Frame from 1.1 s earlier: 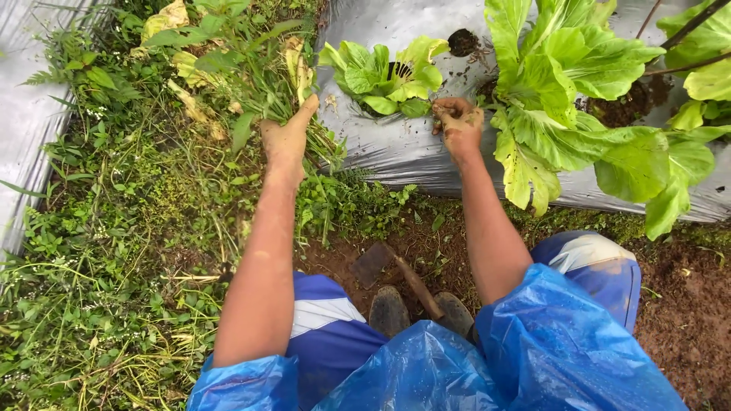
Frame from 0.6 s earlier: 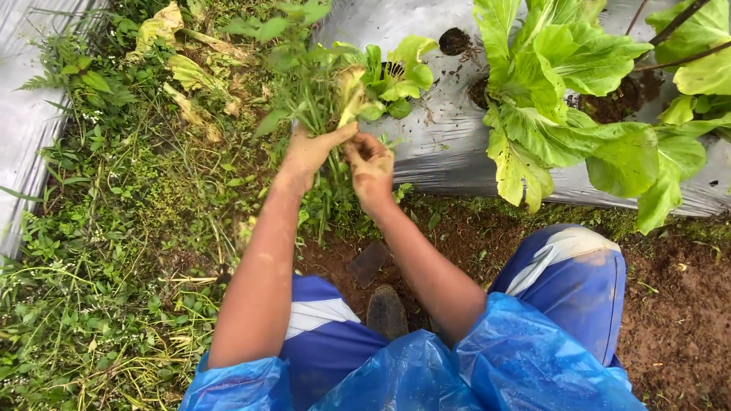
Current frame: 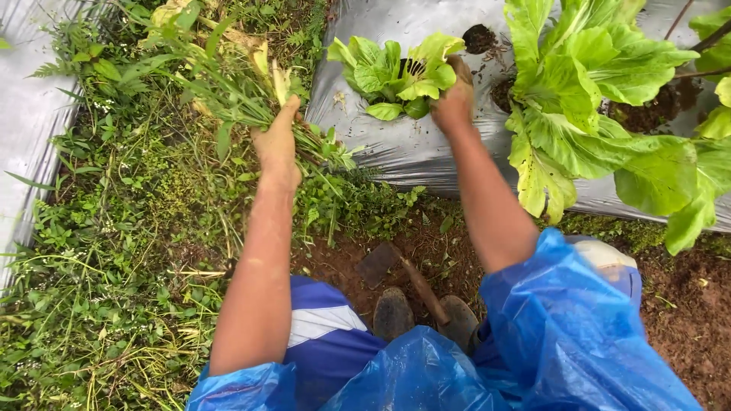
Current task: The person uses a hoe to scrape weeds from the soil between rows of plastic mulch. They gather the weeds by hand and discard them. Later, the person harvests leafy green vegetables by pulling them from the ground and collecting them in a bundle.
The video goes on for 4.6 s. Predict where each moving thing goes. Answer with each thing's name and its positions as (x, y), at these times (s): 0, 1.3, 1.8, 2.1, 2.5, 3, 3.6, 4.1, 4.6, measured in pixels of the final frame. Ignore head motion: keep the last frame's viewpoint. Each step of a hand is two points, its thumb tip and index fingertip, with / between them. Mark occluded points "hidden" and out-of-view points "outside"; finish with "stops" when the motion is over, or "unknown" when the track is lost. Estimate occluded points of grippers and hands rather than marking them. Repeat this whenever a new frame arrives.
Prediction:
bunch of green weeds: (249, 97) (294, 103) (310, 118) (274, 163) (381, 226) (397, 212) (373, 199) (371, 188) (343, 177)
left hand: (299, 98)/(254, 133) (339, 89)/(342, 94) (346, 114)/(319, 136) (321, 166)/(275, 203) (354, 249)/(363, 213) (385, 238)/(373, 210) (351, 224)/(352, 209) (377, 220)/(355, 203) (357, 210)/(319, 199)
right hand: (444, 99)/(444, 62) (432, 183)/(430, 197) (390, 231)/(403, 231) (455, 186)/(436, 200) (428, 218)/(436, 210) (378, 260)/(373, 247) (434, 216)/(438, 229) (378, 225)/(371, 228) (413, 210)/(422, 221)

